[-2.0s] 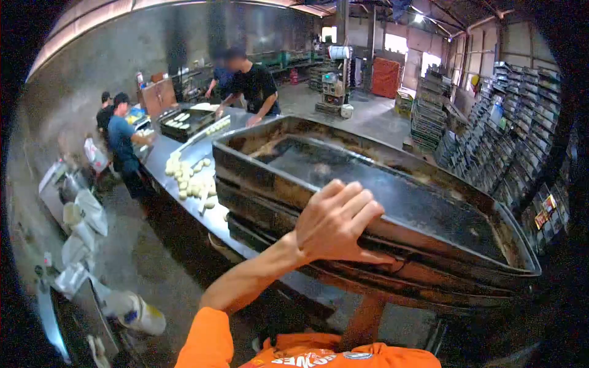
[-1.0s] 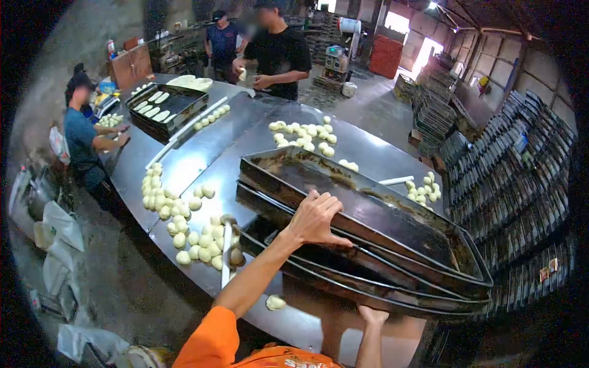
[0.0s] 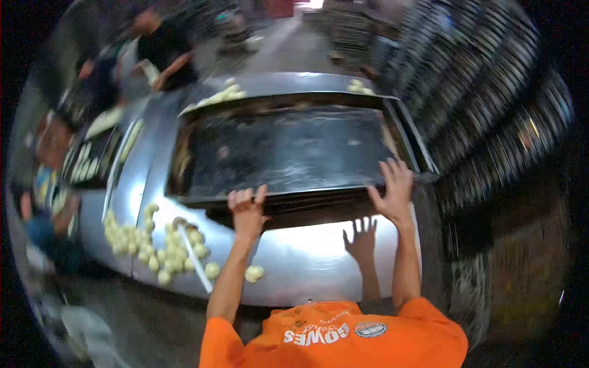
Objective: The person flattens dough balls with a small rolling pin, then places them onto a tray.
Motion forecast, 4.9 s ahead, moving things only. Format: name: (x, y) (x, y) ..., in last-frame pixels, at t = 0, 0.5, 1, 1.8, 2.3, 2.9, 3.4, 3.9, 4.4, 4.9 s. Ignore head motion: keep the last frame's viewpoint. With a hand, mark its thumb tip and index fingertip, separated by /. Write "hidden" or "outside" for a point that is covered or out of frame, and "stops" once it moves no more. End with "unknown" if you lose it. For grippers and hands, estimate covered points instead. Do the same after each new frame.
stack of black baking trays: (294, 155) (299, 158) (294, 139) (285, 146) stops
small white rolling pin: (195, 258) (195, 258) (195, 258) (195, 258) (195, 258) (195, 258) (195, 255) (194, 255) (340, 245) (312, 254)
pale dough piece: (254, 273) (254, 273) (254, 273) (254, 273) (254, 273) (254, 273) (254, 273) (254, 273) (254, 273) (290, 265)
left hand: (269, 216)/(262, 187) (269, 221)/(262, 197) (256, 194)/(246, 166) (321, 276)/(311, 257) (321, 273)/(311, 254) (322, 276)/(312, 256) (218, 281)/(206, 274) (206, 278)/(197, 270) (245, 281)/(240, 279) (281, 271)/(270, 260)
right hand: (371, 189)/(383, 165) (371, 203)/(376, 181) (350, 192)/(360, 172) (347, 262)/(348, 244) (344, 238)/(343, 224) (344, 239)/(344, 226) (342, 234)/(344, 222) (331, 235)/(335, 224) (330, 254)/(330, 249) (320, 265)/(322, 254)

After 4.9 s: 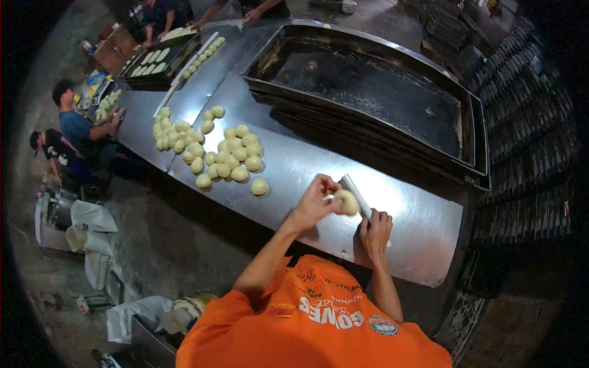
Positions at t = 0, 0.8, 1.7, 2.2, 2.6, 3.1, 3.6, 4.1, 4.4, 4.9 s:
small white rolling pin: (363, 206) (355, 200) (313, 162) (313, 181) (317, 172) (321, 166) (364, 179) (383, 161) stops
pale dough piece: (346, 202) (312, 193) (312, 193) (310, 190) (311, 191) (310, 190) (311, 185) (311, 194) (311, 185) (284, 65)
left hand: (338, 202)/(331, 188) (287, 174)/(283, 162) (294, 134)/(284, 123) (296, 153)/(290, 141) (295, 155)/(286, 143) (300, 145)/(284, 134) (306, 181)/(294, 167) (304, 180)/(306, 180) (290, 161)/(298, 164) (270, 31)/(278, 54)
right hand: (368, 219)/(374, 209) (365, 214)/(369, 203) (326, 146)/(329, 148) (326, 185)/(328, 177) (327, 171)/(326, 163) (330, 173)/(331, 164) (372, 197)/(376, 188) (318, 177)/(316, 164) (319, 164)/(319, 165) (306, 45)/(296, 57)

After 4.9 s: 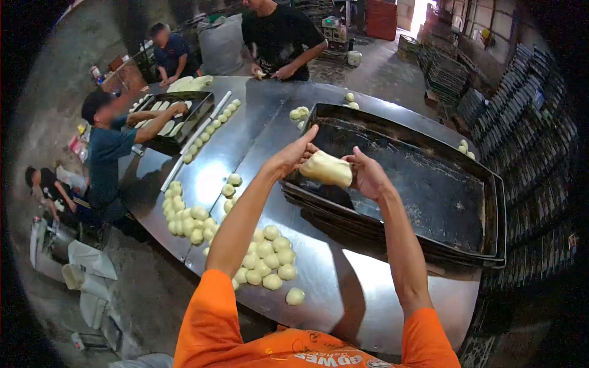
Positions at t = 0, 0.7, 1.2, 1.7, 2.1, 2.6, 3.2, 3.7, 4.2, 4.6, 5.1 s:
small white rolling pin: (419, 264) (416, 262) (383, 282) (388, 294) (388, 289) (389, 291) (387, 292) (396, 294) (393, 287) (389, 288) (390, 302)
pale dough piece: (294, 296) (294, 296) (340, 306) (331, 323) (326, 319) (336, 300) (339, 303) (346, 320) (357, 314) (379, 321) (349, 312)
left hand: (317, 130)/(323, 158) (282, 302)/(280, 299) (336, 311)/(331, 303) (332, 328)/(328, 314) (328, 322)/(329, 304) (337, 304)/(340, 292) (339, 313)/(334, 300) (349, 323)/(345, 313) (356, 315)/(361, 297) (372, 328)/(378, 308) (336, 317)/(333, 304)
right hand: (355, 149)/(341, 161) (414, 273)/(419, 265) (386, 288)/(390, 278) (390, 300)/(394, 291) (389, 295)/(394, 287) (388, 295)/(395, 288) (386, 296)/(393, 288) (392, 297)/(399, 289) (390, 293)/(397, 284) (390, 293)/(395, 285) (361, 319)/(365, 303)

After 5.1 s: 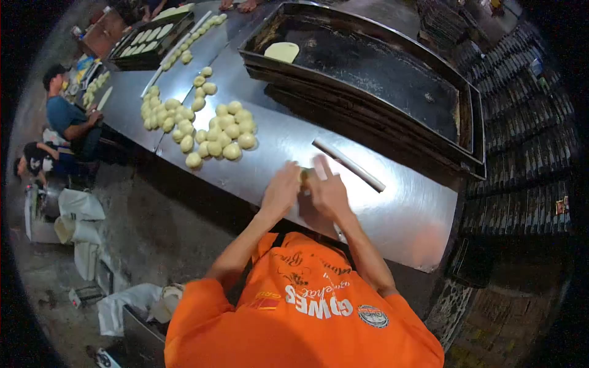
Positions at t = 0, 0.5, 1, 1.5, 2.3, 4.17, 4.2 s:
small white rolling pin: (349, 166) (330, 174) (315, 172) (316, 144) (317, 140) hidden hidden
pale dough piece: (306, 179) (307, 179) (306, 184) (307, 172) (306, 173) (308, 102) (310, 89)
left hand: (293, 185)/(289, 169) (297, 157)/(297, 143) (293, 160)/(291, 145) (295, 112)/(285, 105) (293, 117)/(282, 105) (260, 78)/(288, 82) (264, 62)/(292, 68)
right hand: (317, 182)/(321, 165) (342, 183)/(343, 171) (328, 168)/(330, 160) (329, 146)/(330, 140) (326, 131)/(325, 128) (334, 89)/(330, 91) (338, 76)/(333, 78)

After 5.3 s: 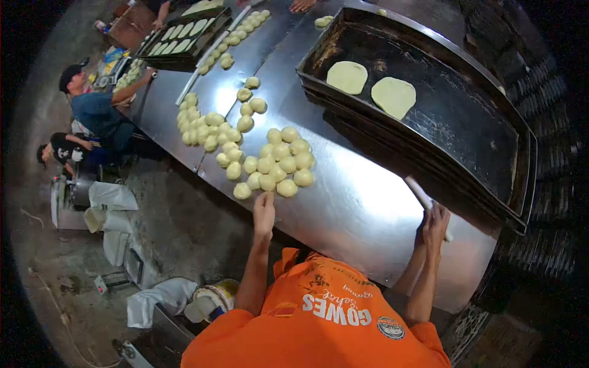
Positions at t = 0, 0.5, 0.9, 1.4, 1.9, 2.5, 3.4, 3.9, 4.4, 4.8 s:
small white rolling pin: (428, 208) (405, 215) (406, 217) (360, 221) (358, 202) (362, 201) (368, 177) (384, 173) stops
pale dough piece: (286, 188) (368, 221) (352, 217) (351, 218) (348, 215) (351, 209) (349, 209) (348, 219) (407, 184) (444, 131)
left hand: (269, 192)/(270, 194) (356, 216)/(354, 210) (339, 230)/(339, 215) (342, 202)/(340, 186) (342, 182)/(337, 163) (347, 167)/(339, 148) (343, 167)/(336, 159) (353, 209)/(348, 203) (394, 162)/(393, 165) (457, 105)/(440, 115)
right hand: (430, 211)/(433, 201) (405, 218)/(408, 208) (360, 237)/(359, 223) (372, 229)/(373, 219) (376, 190)/(376, 180) (373, 209)/(377, 201) (379, 187)/(378, 176) (361, 202)/(362, 184) (438, 188)/(425, 192) (470, 114)/(453, 122)

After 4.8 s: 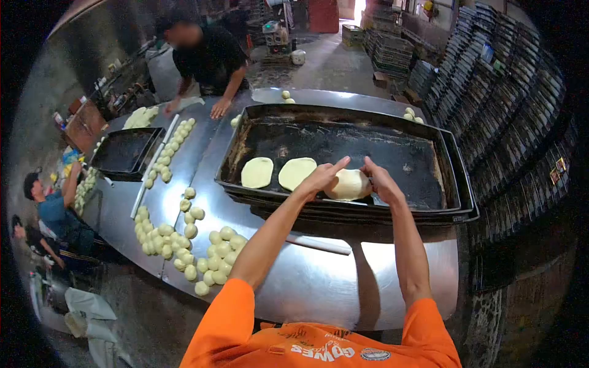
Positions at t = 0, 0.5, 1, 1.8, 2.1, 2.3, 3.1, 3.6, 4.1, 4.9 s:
small white rolling pin: (318, 244) (302, 238) (308, 257) (309, 274) (308, 306) (304, 295) (301, 276) (302, 264) (299, 258) (293, 250)
pale dough piece: (247, 265) (247, 265) (275, 268) (295, 291) (297, 296) (296, 297) (295, 278) stops
left hand: (346, 159)/(341, 172) (302, 272)/(301, 266) (274, 269)/(264, 270) (280, 272)/(278, 263) (288, 301)/(283, 287) (286, 296)/(282, 280) (283, 253)/(271, 240) (282, 253)/(269, 241) (279, 234)/(267, 225) (270, 223)/(255, 214)
right hand: (366, 157)/(356, 171) (328, 247)/(324, 235) (329, 265)/(328, 253) (327, 276)/(324, 268) (322, 309)/(318, 300) (319, 297)/(315, 288) (315, 278)/(313, 270) (313, 259)/(310, 252) (310, 261)/(312, 255) (303, 239)/(304, 236)

